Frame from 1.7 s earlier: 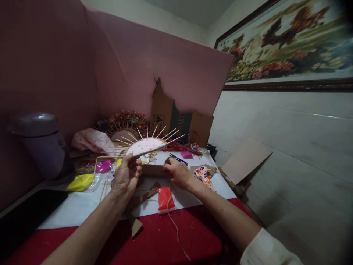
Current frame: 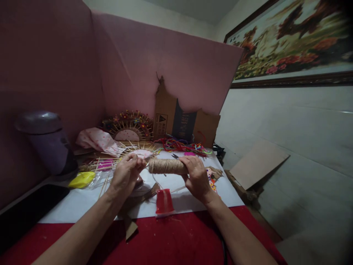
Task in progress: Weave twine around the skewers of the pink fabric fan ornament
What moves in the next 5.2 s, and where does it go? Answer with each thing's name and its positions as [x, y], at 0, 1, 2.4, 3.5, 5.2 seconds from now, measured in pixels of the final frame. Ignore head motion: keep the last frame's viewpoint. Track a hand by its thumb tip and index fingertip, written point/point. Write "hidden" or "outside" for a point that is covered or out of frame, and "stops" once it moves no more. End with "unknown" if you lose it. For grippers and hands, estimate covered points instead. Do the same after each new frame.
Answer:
spool of jute twine: [168, 166] [192, 156] [188, 158] [208, 149] [202, 155]
loose length of jute twine: [156, 182] [150, 167] [160, 175] [149, 180] [147, 172]
left hand: [142, 157]/[136, 162] [99, 145]/[90, 143] [145, 161]/[147, 167] [124, 165]/[125, 167] [110, 137]/[106, 136]
right hand: [183, 170]/[178, 159] [203, 161]/[201, 152] [190, 161]/[195, 155] [197, 156]/[193, 157] [203, 157]/[202, 150]

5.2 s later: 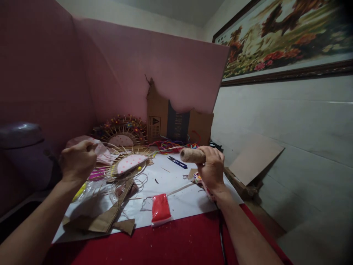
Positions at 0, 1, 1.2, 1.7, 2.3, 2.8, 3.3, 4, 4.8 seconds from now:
spool of jute twine: [196, 156] [179, 158] [173, 155] [162, 159] stops
large curved cardboard scrap: [112, 214] [112, 214] [112, 214] [112, 214] [104, 230] [148, 168] [212, 152] [239, 157] [315, 203]
loose length of jute twine: [139, 179] [146, 187] [135, 184] [118, 197] [94, 202] [115, 200] [152, 190] [166, 196] [154, 197]
left hand: [99, 144]/[95, 144] [153, 168]/[152, 176] [132, 162]/[133, 171] [114, 161]/[115, 154] [110, 163]/[112, 154] [118, 167]/[118, 160] [115, 166]/[114, 162] [113, 159]/[114, 150] [129, 169]/[132, 162]
right hand: [198, 158]/[196, 151] [178, 165]/[183, 156] [174, 161]/[174, 154] [136, 187]/[132, 185] [118, 223]/[113, 226] [151, 168]/[151, 161] [214, 145]/[214, 143] [235, 152]/[233, 149] [246, 178]/[261, 187]

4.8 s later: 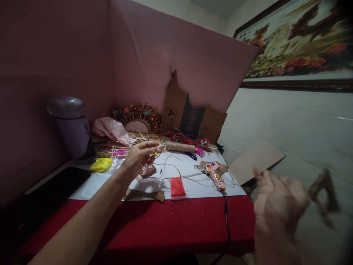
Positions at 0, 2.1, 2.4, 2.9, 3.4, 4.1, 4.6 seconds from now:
loose length of jute twine: [179, 175] [165, 164] [145, 190] [183, 196] [177, 170] [159, 180] [158, 180]
left hand: [159, 150]/[160, 145] [151, 148]/[152, 141] [152, 150]/[152, 145] [176, 165]/[181, 165] [154, 145]/[152, 145] [164, 152]/[165, 147] [162, 154]/[157, 160]
right hand: [264, 169]/[276, 176] [175, 171]/[171, 177] unknown

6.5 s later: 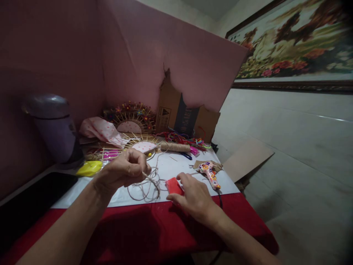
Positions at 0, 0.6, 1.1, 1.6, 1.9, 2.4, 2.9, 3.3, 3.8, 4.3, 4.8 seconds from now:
red clay packet: [174, 188] [193, 161] [182, 159] stops
brown clay packet: [141, 173] [141, 173] [141, 173] [141, 173] [144, 170] [144, 170] [145, 150] [144, 148] [164, 164] [175, 154] [175, 154]
loose length of jute twine: [149, 185] [152, 186] [153, 185] [154, 183] [160, 184] [163, 183] [162, 185] [163, 185] [171, 188] [173, 190] [170, 185]
right hand: [172, 191]/[178, 182] [193, 165]/[195, 161] [176, 147]/[169, 154] [202, 146]/[201, 162] [197, 149]/[188, 163] [198, 153]/[186, 168] [200, 155]/[186, 169] [205, 154]/[192, 175] [199, 167]/[190, 198] [203, 161]/[183, 183] [183, 173]/[182, 167]

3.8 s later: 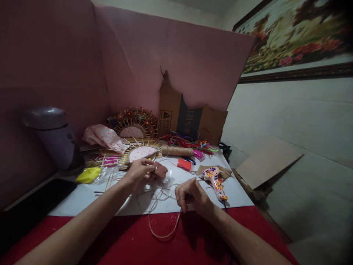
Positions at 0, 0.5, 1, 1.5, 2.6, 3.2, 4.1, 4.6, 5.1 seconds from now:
pink fabric fan ornament with skewers: [142, 153] [142, 153] [142, 153] [142, 153] [142, 153] [142, 153] [139, 150] [154, 146] [156, 152]
brown clay packet: [160, 171] [170, 161] stops
loose length of jute twine: [161, 200] [164, 202] [163, 196] [158, 195] [162, 197] [160, 197] [156, 194] [157, 194] [161, 196]
left hand: [161, 166]/[158, 163] [171, 176]/[173, 181] [164, 191]/[156, 200] [162, 171]/[168, 160] [155, 184]/[166, 159] [150, 184]/[159, 156] [133, 155]/[133, 154] [139, 155]/[142, 152] [142, 159]/[144, 156]
right hand: [194, 176]/[184, 213] [200, 169]/[178, 194] [176, 183]/[176, 175] [179, 180]/[178, 187] [178, 182]/[179, 187] [179, 183]/[180, 187] [177, 183]/[178, 189] [186, 166]/[187, 172] [193, 163]/[191, 162]

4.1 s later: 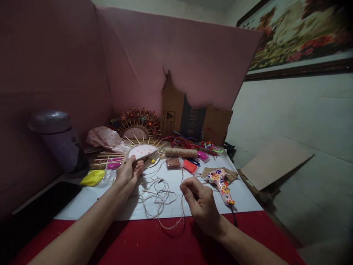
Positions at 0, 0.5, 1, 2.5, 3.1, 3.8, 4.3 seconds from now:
pink fabric fan ornament with skewers: [142, 152] [158, 148] [161, 155] [160, 159] [160, 158] [163, 163] [164, 165]
loose length of jute twine: [161, 199] [162, 198] [165, 201] [164, 203] [163, 202] [165, 205] [173, 202]
left hand: [137, 157]/[137, 156] [142, 157]/[145, 154] [145, 162]/[148, 158] [147, 165]/[146, 162] [146, 164]/[145, 160] [149, 168]/[151, 165] [170, 172]/[168, 179]
right hand: [182, 188]/[184, 194] [191, 169]/[192, 175] [198, 166]/[196, 165] [198, 167]/[195, 168] [195, 166]/[194, 165] [196, 166]/[193, 167] [190, 167]/[191, 171]

